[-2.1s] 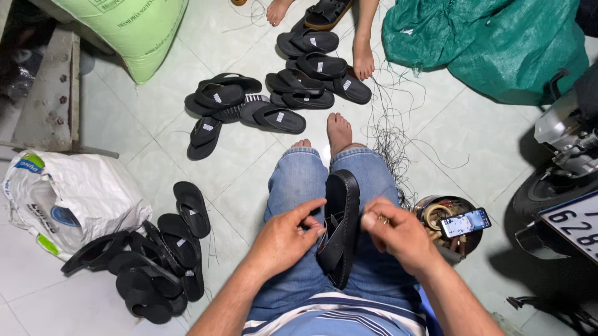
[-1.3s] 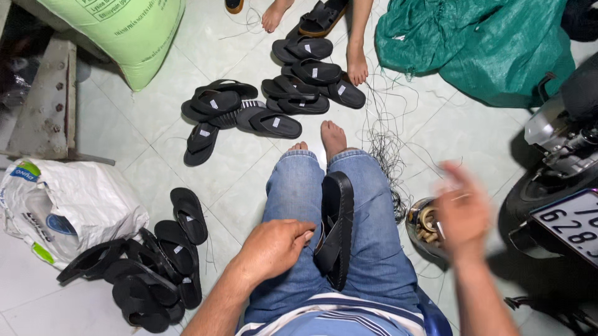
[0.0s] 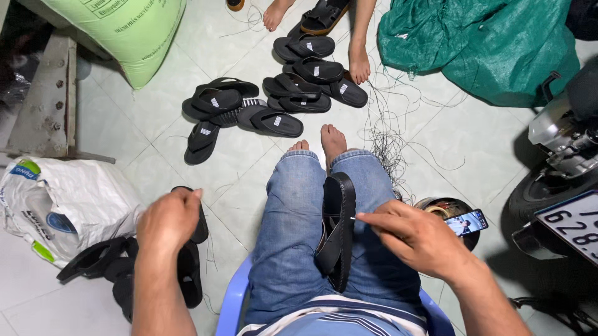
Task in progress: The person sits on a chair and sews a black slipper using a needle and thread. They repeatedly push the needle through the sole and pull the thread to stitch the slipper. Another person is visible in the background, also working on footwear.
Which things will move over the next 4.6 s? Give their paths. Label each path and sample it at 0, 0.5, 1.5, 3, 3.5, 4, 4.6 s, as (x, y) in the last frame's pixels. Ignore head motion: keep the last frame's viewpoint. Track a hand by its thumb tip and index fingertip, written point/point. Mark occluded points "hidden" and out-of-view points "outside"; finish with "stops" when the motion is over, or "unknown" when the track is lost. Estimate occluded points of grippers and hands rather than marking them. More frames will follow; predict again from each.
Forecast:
sewing awl needle with handle: (366, 219) (359, 216) (359, 214) (338, 221) (381, 213) (381, 213) (366, 221)
thin black sewing thread: (280, 210) (343, 222) (335, 223) (330, 221) (330, 222) (335, 214) (345, 222)
left hand: (200, 194)/(193, 203) (338, 220)/(341, 217) (327, 236)/(330, 235) (326, 223)/(326, 193) (321, 226)/(325, 226) (327, 220)/(333, 209) (340, 232)/(347, 207)
right hand: (378, 231)/(362, 218) (371, 225)/(356, 217) (359, 222)/(351, 208) (337, 221)/(331, 214) (363, 215)/(365, 186) (359, 214)/(354, 208) (345, 225)/(343, 223)

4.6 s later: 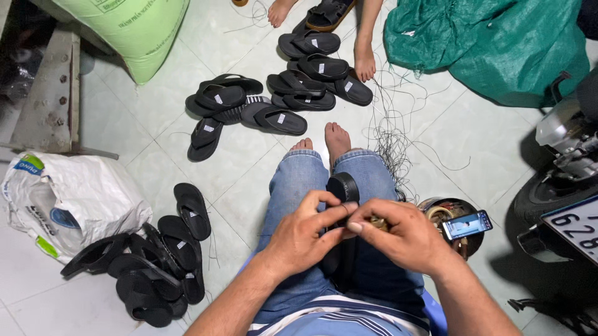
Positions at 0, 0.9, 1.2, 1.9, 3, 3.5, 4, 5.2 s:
sewing awl needle with handle: (374, 222) (364, 209) (366, 206) (366, 209) (384, 207) (453, 189) (385, 212) (359, 205)
thin black sewing thread: (351, 222) (350, 216) (356, 213) (356, 207) (336, 222) (334, 199) (327, 216) (328, 203)
left hand: (346, 232)/(354, 206) (345, 216)/(348, 211) (352, 214)/(354, 209) (346, 209)/(354, 204) (326, 232)/(336, 196) (317, 202)/(324, 193) (310, 227)/(317, 230) (317, 205)/(316, 201)
right hand: (352, 226)/(350, 223) (377, 222)/(360, 210) (377, 218)/(364, 206) (366, 216)/(357, 207) (375, 203)/(368, 212) (454, 164)/(460, 165) (363, 211)/(359, 205) (372, 216)/(358, 206)

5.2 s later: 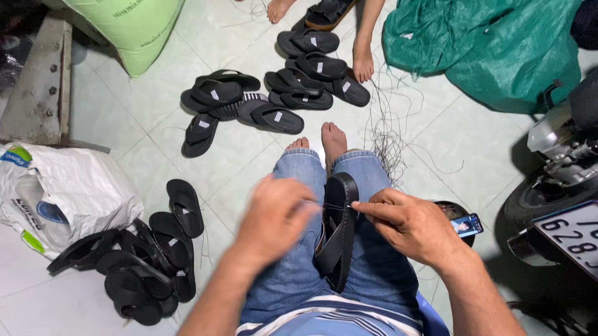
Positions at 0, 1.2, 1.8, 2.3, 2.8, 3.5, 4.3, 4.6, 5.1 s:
black cross-strap slipper: (337, 231) (341, 236) (347, 240) (358, 259) (365, 283) (365, 283) (338, 240) (337, 234) (335, 233)
sewing awl needle with handle: (359, 208) (363, 209) (390, 212) (387, 214) (382, 216) (375, 218) (391, 220) (397, 196) (359, 203)
thin black sewing thread: (328, 205) (341, 214) (354, 206) hidden hidden hidden (346, 216) (291, 185) (345, 215)
left hand: (317, 207)/(316, 203) (334, 223)/(337, 225) (346, 208)/(366, 192) (343, 217)/(355, 191) unknown
right hand: (371, 219)/(357, 209) (367, 217)/(355, 202) (395, 226)/(373, 202) (363, 212)/(367, 220) (341, 216)/(339, 211) (360, 211)/(356, 201) (365, 219)/(375, 228) (394, 202)/(380, 188) (373, 215)/(357, 207)

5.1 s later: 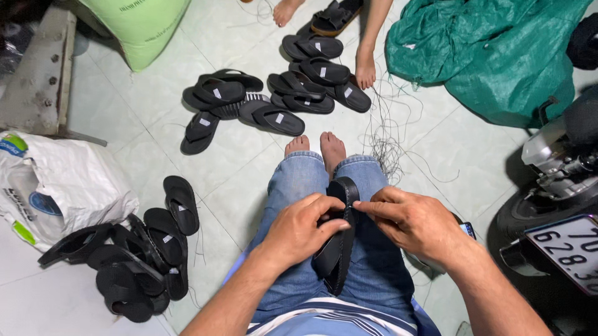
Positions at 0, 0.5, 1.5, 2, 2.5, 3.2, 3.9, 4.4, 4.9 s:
sewing awl needle with handle: (363, 208) (371, 204) (376, 210) (395, 212) (370, 208) (382, 212) (382, 217) (365, 205) (372, 203)
thin black sewing thread: (349, 219) (360, 212) (355, 205) (346, 216) (341, 207) (334, 226) (361, 219) (323, 203) (363, 211)
left hand: (344, 225)/(344, 207) (357, 213)/(359, 207) (349, 207)/(368, 193) (339, 221)/(348, 189) (333, 205)/(337, 184) (320, 225)/(332, 233) (352, 223)/(358, 206) (291, 206)/(290, 210) (359, 212)/(359, 206)
right hand: (375, 220)/(360, 212) (381, 216)/(368, 205) (395, 227)/(375, 202) (370, 215)/(369, 215) (357, 202)/(352, 202) (365, 207)/(361, 204) (372, 215)/(367, 216) (372, 217)/(360, 205) (383, 212)/(367, 198)

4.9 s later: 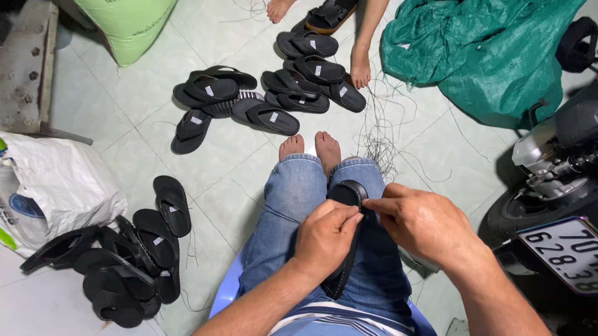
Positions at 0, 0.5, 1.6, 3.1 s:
sewing awl needle with handle: (370, 207) (370, 205) (401, 212) (351, 220)
thin black sewing thread: (361, 216) (359, 211) (352, 205) (336, 218)
left hand: (357, 216)/(357, 210) (354, 218)/(357, 210) (339, 203)/(358, 189) (332, 217)/(332, 188)
right hand: (382, 216)/(365, 202) (371, 213)/(362, 203) (385, 217)/(377, 197) (344, 219)/(336, 211)

